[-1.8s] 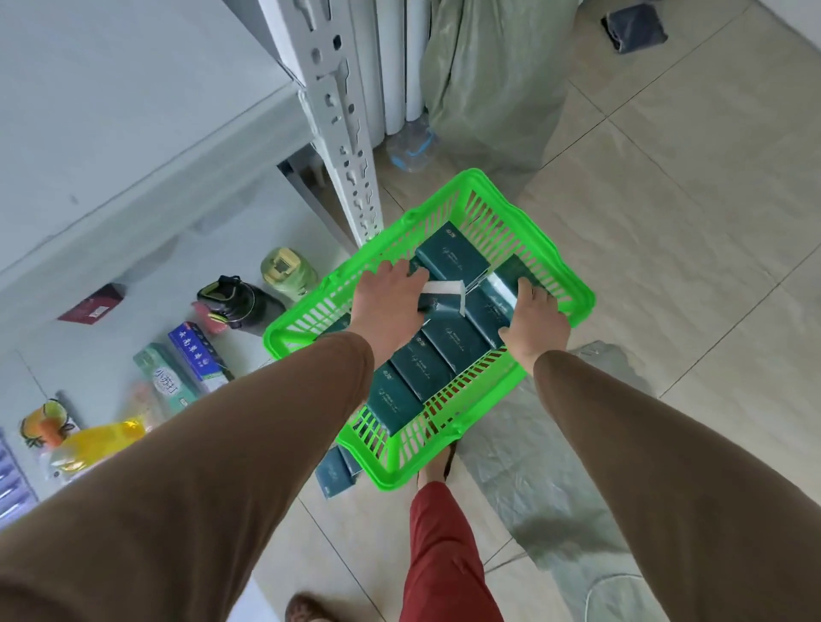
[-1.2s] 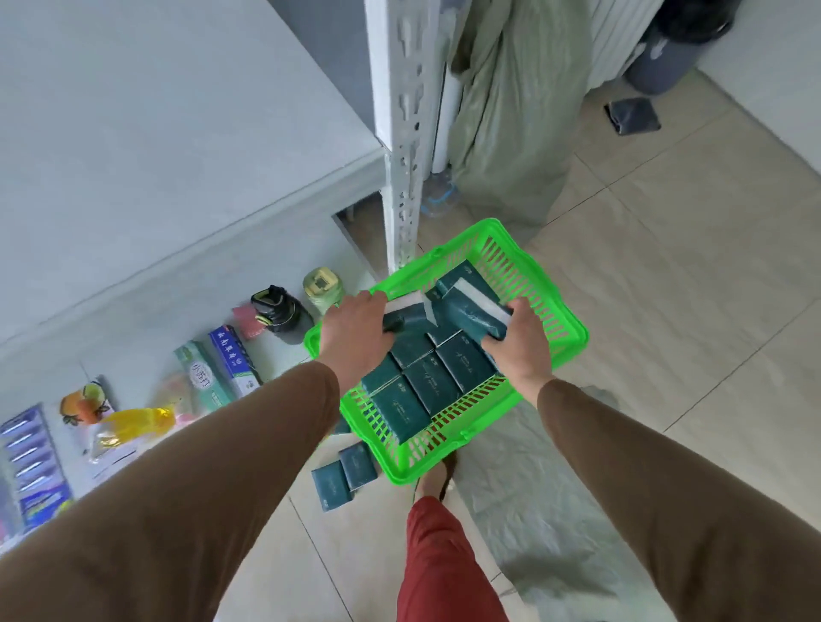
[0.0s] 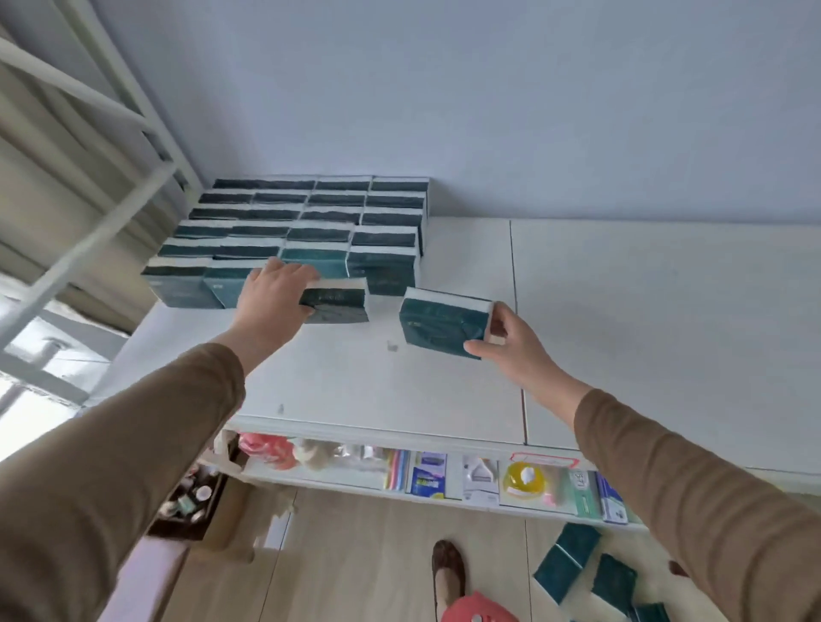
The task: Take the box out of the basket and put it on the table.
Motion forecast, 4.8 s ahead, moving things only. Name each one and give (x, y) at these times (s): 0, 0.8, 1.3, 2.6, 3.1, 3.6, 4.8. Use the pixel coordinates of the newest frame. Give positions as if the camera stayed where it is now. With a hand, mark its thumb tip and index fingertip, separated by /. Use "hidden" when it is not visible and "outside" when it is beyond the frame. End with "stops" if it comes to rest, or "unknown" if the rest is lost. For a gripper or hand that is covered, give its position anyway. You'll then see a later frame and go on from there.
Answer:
dark green tissue pack: (330, 301) (284, 273) (283, 274) hidden hidden hidden (333, 314)
dark green tissue pack: (445, 323) (376, 294) stops
dark green tissue pack: outside outside outside outside outside outside (667, 541)
left hand: (309, 310)/(314, 278) (291, 295)/(292, 268) (322, 305)/(320, 273) outside outside outside (634, 560)/(631, 514)
right hand: (467, 348)/(476, 325) (386, 310)/(409, 288) (403, 317)/(429, 298) outside outside outside outside

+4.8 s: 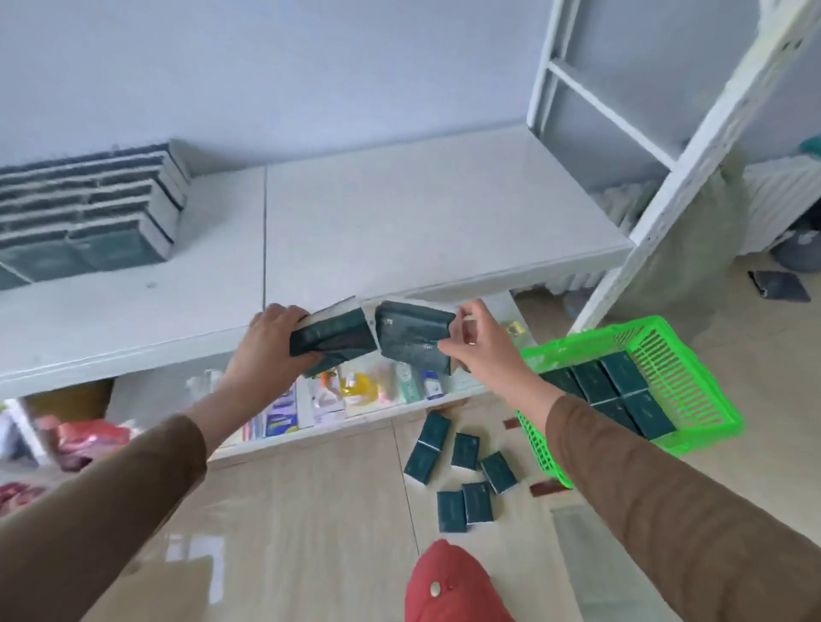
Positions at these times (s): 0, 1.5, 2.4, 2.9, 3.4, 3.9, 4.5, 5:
dark green tissue pack: (333, 336) (212, 156) stops
dark green tissue pack: (416, 336) (261, 146) stops
dark green tissue pack: (542, 404) (542, 404) (542, 404) (542, 404) (542, 404) (542, 404) (544, 412) (566, 382)
dark green tissue pack: (557, 442) (557, 442) (557, 442) (557, 442) (557, 442) (557, 442) (549, 438) (580, 418)
left hand: (314, 356)/(308, 326) (191, 163)/(187, 141) (231, 232)/(231, 208) (343, 349)/(352, 324) (528, 384)/(535, 366) (544, 388)/(551, 387) (542, 392)/(549, 395) (559, 388)/(562, 367)
right hand: (438, 345)/(451, 324) (278, 152)/(282, 138) (301, 221)/(309, 201) (426, 370)/(429, 347) (593, 409)/(597, 392) (577, 442)/(581, 436) (558, 444)/(569, 438) (588, 417)/(599, 419)

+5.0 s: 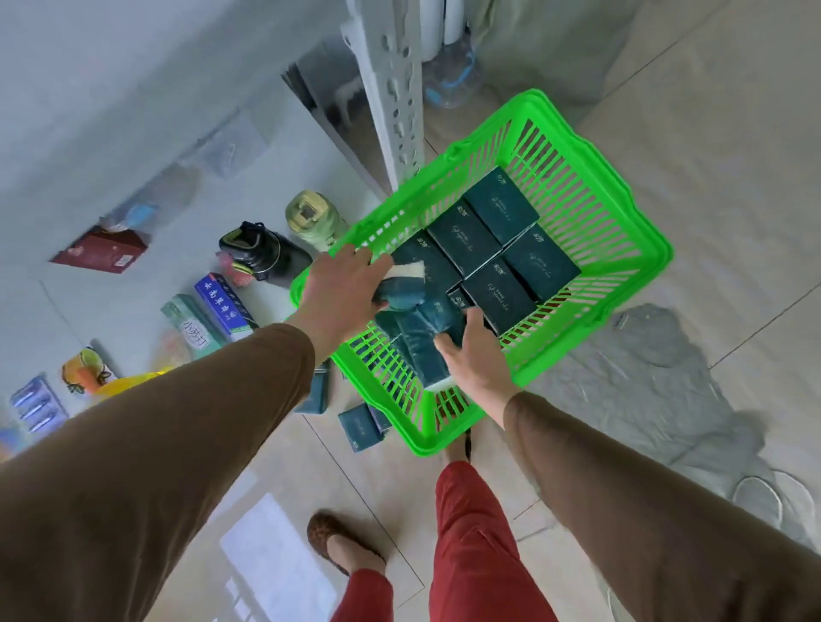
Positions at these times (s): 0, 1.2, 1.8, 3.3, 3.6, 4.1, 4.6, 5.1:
dark green tissue pack: (398, 287) outside outside outside stops
dark green tissue pack: (430, 339) outside outside outside stops
dark green tissue pack: (430, 260) (430, 260) (430, 260) (430, 260) (430, 260) (430, 260) (437, 277) (399, 297)
left hand: (386, 305)/(381, 267) outside outside outside outside (373, 376)/(375, 338) (417, 266)/(438, 246) (381, 311)/(379, 282)
right hand: (440, 334)/(459, 327) outside outside outside outside (454, 385)/(461, 345) (457, 338)/(472, 307) (459, 349)/(481, 322)

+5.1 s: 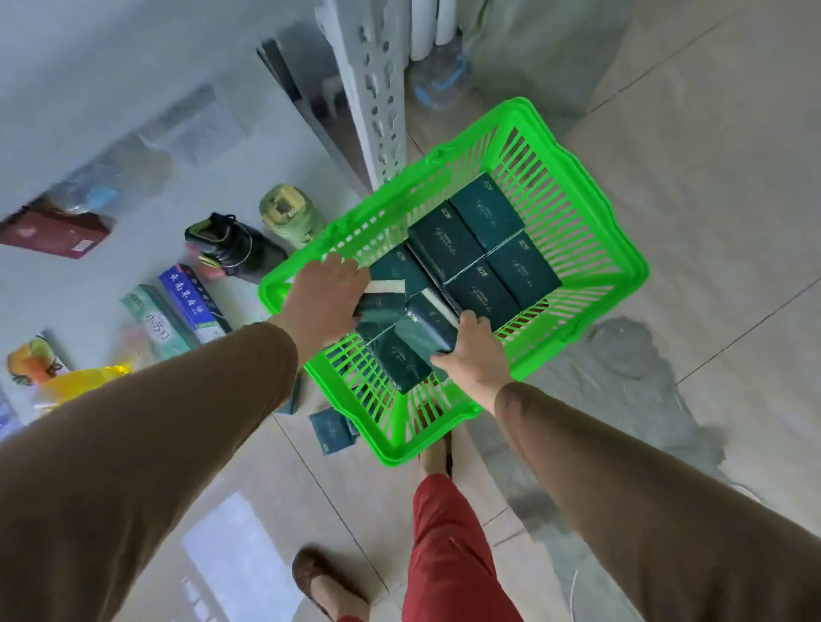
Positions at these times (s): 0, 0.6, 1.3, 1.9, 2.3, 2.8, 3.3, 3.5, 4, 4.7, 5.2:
dark green tissue pack: (376, 300) outside hidden outside outside outside stops
dark green tissue pack: (428, 327) outside hidden outside outside outside stops
dark green tissue pack: (445, 241) (445, 241) (445, 241) (445, 241) (445, 241) (445, 241) (445, 241) (445, 241) (445, 241) (460, 254) (412, 260)
dark green tissue pack: (482, 295) (482, 295) (482, 295) (482, 295) (482, 295) (482, 295) (482, 295) (482, 295) (482, 295) (471, 290) (466, 282)
left hand: (356, 314)/(355, 284) outside unknown
right hand: (434, 356)/(459, 330) outside unknown

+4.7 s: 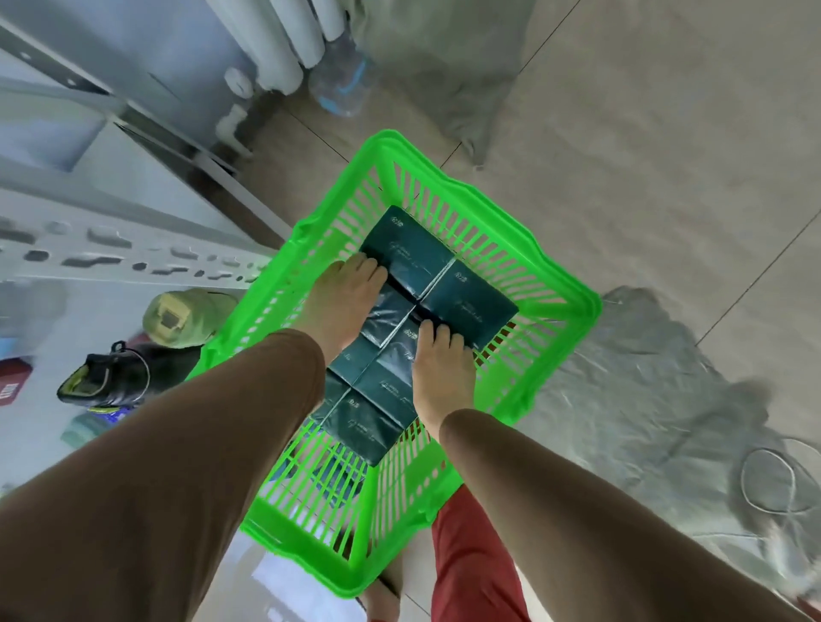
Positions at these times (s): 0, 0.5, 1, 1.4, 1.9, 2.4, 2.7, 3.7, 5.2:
dark green tissue pack: (384, 312) (303, 367) outside hidden outside outside outside outside outside
dark green tissue pack: (408, 349) (370, 380) hidden hidden hidden outside outside outside outside
dark green tissue pack: (407, 250) (407, 250) (407, 250) (407, 250) (407, 250) (407, 250) (407, 250) (407, 250) (373, 323)
dark green tissue pack: (468, 304) (468, 304) (468, 304) (468, 304) (468, 304) (468, 304) (468, 304) (468, 304) (424, 342)
left hand: (354, 297)/(376, 270) (291, 403)/(260, 359) unknown
right hand: (424, 356)/(433, 319) (378, 424)/(405, 381) unknown

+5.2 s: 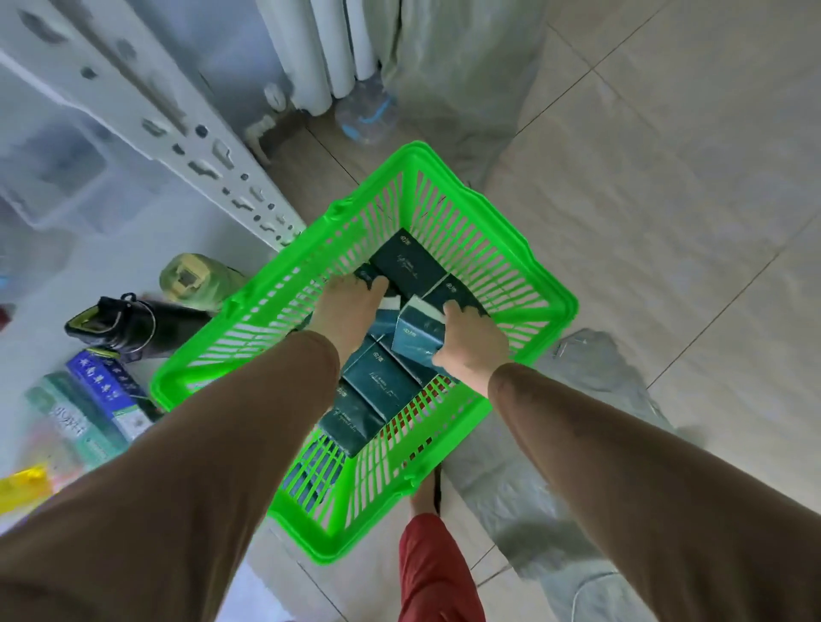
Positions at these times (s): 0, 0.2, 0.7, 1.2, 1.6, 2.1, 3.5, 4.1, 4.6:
dark green tissue pack: (377, 312) (323, 370) hidden hidden hidden hidden hidden hidden hidden
dark green tissue pack: (422, 332) (387, 370) hidden hidden hidden hidden hidden hidden hidden
dark green tissue pack: (349, 418) (349, 418) (349, 418) (349, 418) (349, 418) (349, 418) (349, 418) (349, 418) (333, 412)
left hand: (351, 319)/(373, 280) (338, 380)/(320, 338) outside unknown
right hand: (441, 352)/(448, 317) (414, 386)/(423, 346) outside unknown

